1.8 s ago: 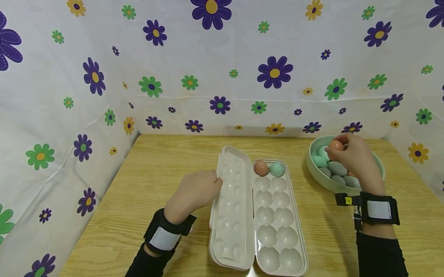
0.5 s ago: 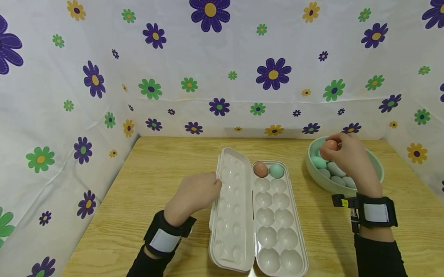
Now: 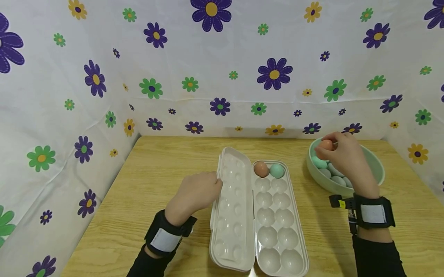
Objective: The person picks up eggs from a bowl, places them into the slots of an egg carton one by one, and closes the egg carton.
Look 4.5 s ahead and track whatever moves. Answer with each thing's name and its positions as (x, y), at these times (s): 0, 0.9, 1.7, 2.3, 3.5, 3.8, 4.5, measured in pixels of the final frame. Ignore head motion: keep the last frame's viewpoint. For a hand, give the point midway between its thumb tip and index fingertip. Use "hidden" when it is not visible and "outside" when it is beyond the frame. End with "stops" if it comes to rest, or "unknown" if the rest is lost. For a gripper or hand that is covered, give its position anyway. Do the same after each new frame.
brown egg: (326, 145) (310, 147) (300, 149) (294, 151) (281, 155) (279, 156) (274, 160)
right hand: (307, 144) (293, 145) (283, 147) (278, 149) (266, 153) (263, 155) (259, 158)

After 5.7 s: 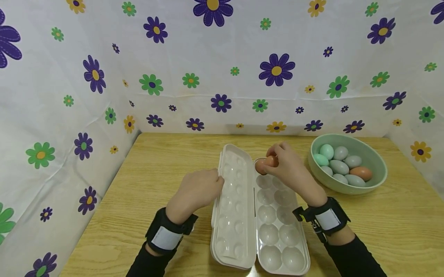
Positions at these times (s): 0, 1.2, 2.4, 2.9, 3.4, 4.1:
brown egg: (271, 162) (264, 168) (263, 179) stops
right hand: (256, 161) (250, 168) (248, 174) (251, 175) (252, 172) (290, 150)

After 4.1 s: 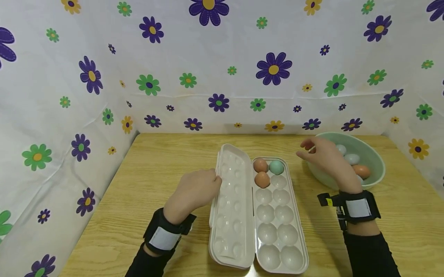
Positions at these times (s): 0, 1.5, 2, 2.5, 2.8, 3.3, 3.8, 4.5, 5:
brown egg: (360, 172) (356, 168) (358, 168) (359, 168) (362, 162) (359, 161) (356, 161) (353, 161) (350, 161)
right hand: (288, 149) (337, 165) unknown

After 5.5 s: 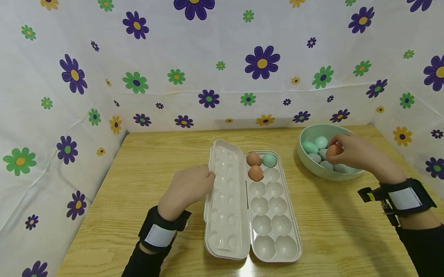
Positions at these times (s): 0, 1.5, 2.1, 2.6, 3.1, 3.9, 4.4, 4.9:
brown egg: (334, 152) (326, 151) (323, 150) (322, 149) (317, 149) (310, 150) (306, 150) (300, 151)
right hand: (316, 153) (308, 150) (305, 150) (304, 148) (300, 149) (293, 149) (289, 150) (284, 150)

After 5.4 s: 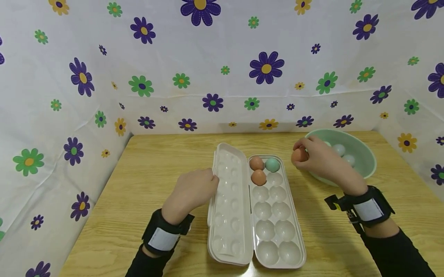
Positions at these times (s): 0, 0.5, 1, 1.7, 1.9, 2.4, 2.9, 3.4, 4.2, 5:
brown egg: (300, 156) (295, 157) (292, 158) (284, 159) (279, 162) (275, 165) (272, 169) (272, 174) (274, 178) (274, 177)
right hand: (283, 155) (280, 157) (276, 157) (269, 159) (266, 162) (263, 165) (261, 169) (260, 172) (261, 171) (285, 147)

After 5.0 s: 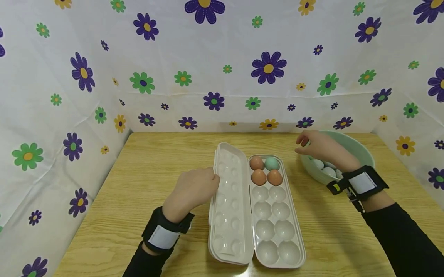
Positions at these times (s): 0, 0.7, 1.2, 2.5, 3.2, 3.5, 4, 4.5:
pale gray egg: (337, 152) (337, 152) (334, 152) (330, 154) (333, 150) (333, 148) (327, 144) (327, 145)
right hand: (285, 147) (316, 142) (319, 150) (318, 155) (318, 152) (319, 150) (314, 146) (312, 146)

